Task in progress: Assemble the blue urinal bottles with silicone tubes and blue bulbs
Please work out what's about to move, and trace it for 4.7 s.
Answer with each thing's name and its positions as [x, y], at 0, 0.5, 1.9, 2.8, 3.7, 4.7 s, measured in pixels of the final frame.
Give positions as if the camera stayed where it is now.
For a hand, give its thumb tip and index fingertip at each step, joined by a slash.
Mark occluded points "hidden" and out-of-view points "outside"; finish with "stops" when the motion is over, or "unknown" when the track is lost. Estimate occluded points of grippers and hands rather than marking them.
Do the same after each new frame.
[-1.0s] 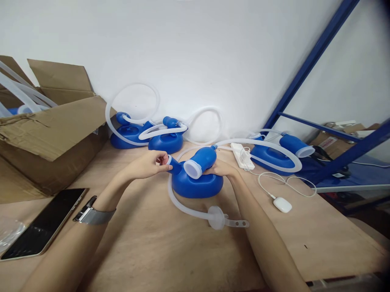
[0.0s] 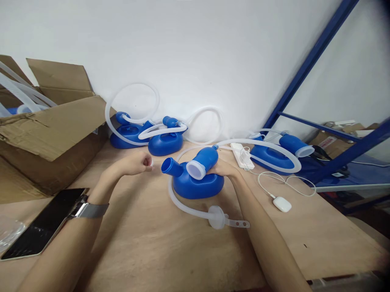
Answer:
blue bulb with handle: [205, 160] [201, 157] [189, 161] [188, 157] [188, 157] [184, 161]
white silicone ring: [150, 163] hidden hidden hidden [157, 173] [157, 173]
white silicone ring: [196, 170] [188, 164] [179, 161] [178, 156] [179, 157] [174, 160]
translucent cap with strap: [195, 170] [187, 165] [178, 161] [166, 160] [151, 158] hidden
left hand: [153, 170]/[147, 169] [180, 165]/[171, 159] [192, 171]/[184, 150] [170, 152]/[171, 156] [161, 162]/[155, 156] [181, 171]/[169, 170]
right hand: [200, 174]/[194, 160] [196, 172]/[193, 151] [184, 169]/[184, 152] [182, 166]/[185, 148] [185, 165]/[186, 149] [186, 169]/[181, 152]

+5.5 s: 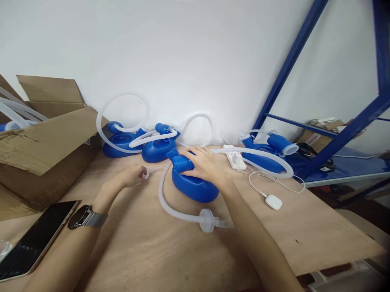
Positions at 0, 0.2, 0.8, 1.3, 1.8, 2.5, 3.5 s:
blue bulb with handle: [182, 164] [180, 168] [173, 147] [164, 145] [163, 145] [171, 144] [198, 166]
silicone tube with end cap: [166, 207] [166, 207] [170, 205] [166, 206] [164, 205] [165, 210] [171, 213]
left hand: [145, 181]/[143, 179] [153, 177]/[153, 170] [169, 162]/[166, 135] [162, 158]/[157, 135] [160, 160]/[158, 134] [162, 158]/[163, 131] [188, 178]/[191, 156]
right hand: [183, 171]/[178, 155] [179, 175]/[174, 157] [192, 152]/[195, 159] [193, 140]/[189, 156] [193, 138]/[196, 153] [195, 132]/[201, 149] [238, 125]/[231, 141]

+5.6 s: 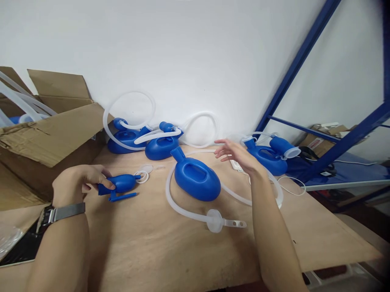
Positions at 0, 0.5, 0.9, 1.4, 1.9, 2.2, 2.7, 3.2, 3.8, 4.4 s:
blue bulb with handle: [121, 184] [116, 181] [111, 179] stops
white silicone ring: [141, 178] [141, 178] [141, 178] [147, 171] [170, 160] [172, 160] [176, 160] [180, 161] [175, 162] [175, 154]
right hand: [222, 139]/[214, 144] [199, 170]/[190, 158] [199, 167]/[192, 161] [199, 167]/[193, 162] [198, 170]/[192, 164] [197, 169]/[192, 164] [197, 169]/[191, 163] [196, 168]/[189, 164] [199, 171]/[189, 167] [201, 169]/[194, 167]

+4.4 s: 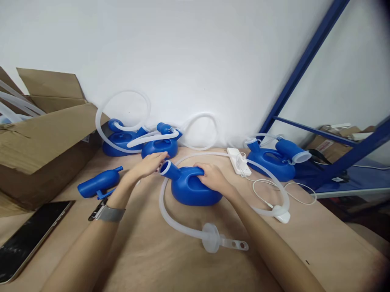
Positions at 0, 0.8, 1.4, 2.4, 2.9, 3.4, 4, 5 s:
blue urinal bottle: [195, 187] [195, 192] [204, 190] stops
blue bulb with handle: [100, 183] [100, 183] [108, 178] [156, 170] [190, 148] [195, 156] [194, 153] [192, 158]
white silicone ring: hidden hidden hidden [136, 132] [159, 144] [165, 151] [157, 151] [163, 155]
left hand: [167, 153]/[169, 160] [133, 171]/[129, 164] [111, 160]/[108, 168] [144, 137]/[134, 120] [161, 145]/[161, 132] [169, 160]/[167, 135] [162, 162]/[161, 136] [166, 167]/[166, 141]
right hand: [200, 174]/[192, 172] [184, 186]/[176, 157] [186, 201]/[178, 180] [149, 186]/[159, 149] [204, 148]/[197, 135] [209, 161]/[199, 144] [207, 158]/[198, 141] [206, 160]/[197, 149]

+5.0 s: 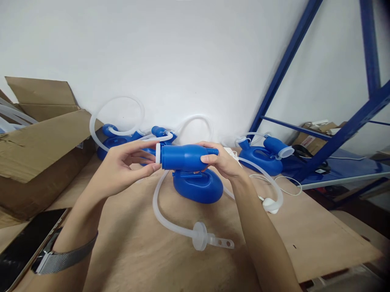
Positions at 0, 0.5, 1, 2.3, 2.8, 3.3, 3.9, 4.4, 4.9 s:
blue urinal bottle: [197, 186] [197, 186] [197, 186] [196, 184] [197, 182] [194, 182] [189, 185] [183, 190] [183, 190]
blue bulb with handle: [186, 157] [187, 159] [189, 160] [134, 198] [136, 201] [140, 199] [143, 201] [145, 196] [170, 171]
white silicone ring: [158, 155] [162, 159] [167, 159] hidden hidden hidden hidden hidden [161, 151]
translucent cap with strap: [139, 177] [139, 177] [139, 177] [139, 177] [142, 177] [146, 176] [145, 176] [149, 163] [156, 144]
left hand: [162, 166]/[161, 143] [166, 172]/[166, 148] [170, 172]/[170, 147] [143, 174]/[125, 184] [143, 176]/[138, 176] [144, 180]/[142, 176] [144, 176]/[144, 178] [148, 160]/[148, 165] [147, 144]/[154, 137]
right hand: [198, 159]/[190, 149] [197, 161]/[188, 149] [197, 157]/[190, 155] [183, 163]/[183, 159] [192, 170]/[187, 167] [191, 171]/[185, 168] [178, 177]/[170, 169] [147, 192]/[155, 160] [171, 159]/[168, 149]

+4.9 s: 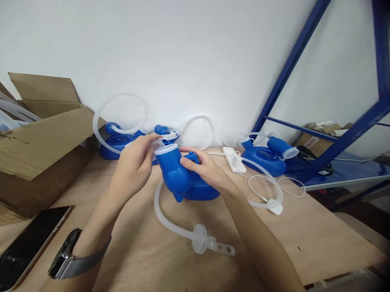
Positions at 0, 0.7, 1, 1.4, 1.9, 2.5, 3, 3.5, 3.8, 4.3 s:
blue bulb with handle: [175, 171] [179, 165] [177, 161] [181, 162] [192, 166] [176, 172] [180, 170] [182, 173] stops
white silicone ring: [166, 150] [168, 147] [169, 144] [173, 146] hidden hidden hidden hidden hidden hidden
translucent cap with strap: [161, 143] [167, 143] [168, 141] [172, 143] [175, 153] [156, 157] [162, 163] [160, 164] [164, 168] [162, 165]
left hand: [152, 142]/[159, 136] [183, 157]/[165, 128] [189, 163]/[174, 133] [190, 169]/[184, 135] [194, 177]/[186, 141] [169, 149]/[170, 149] [175, 155]/[176, 154] [179, 158]/[175, 157] stops
right hand: [176, 159]/[173, 149] [181, 153]/[179, 151] [183, 151]/[181, 147] [184, 153]/[185, 154] [189, 158]/[186, 150] [184, 160]/[172, 156] [185, 158]/[177, 159] [187, 165]/[178, 158] [192, 161]/[179, 161] [190, 160]/[178, 148]

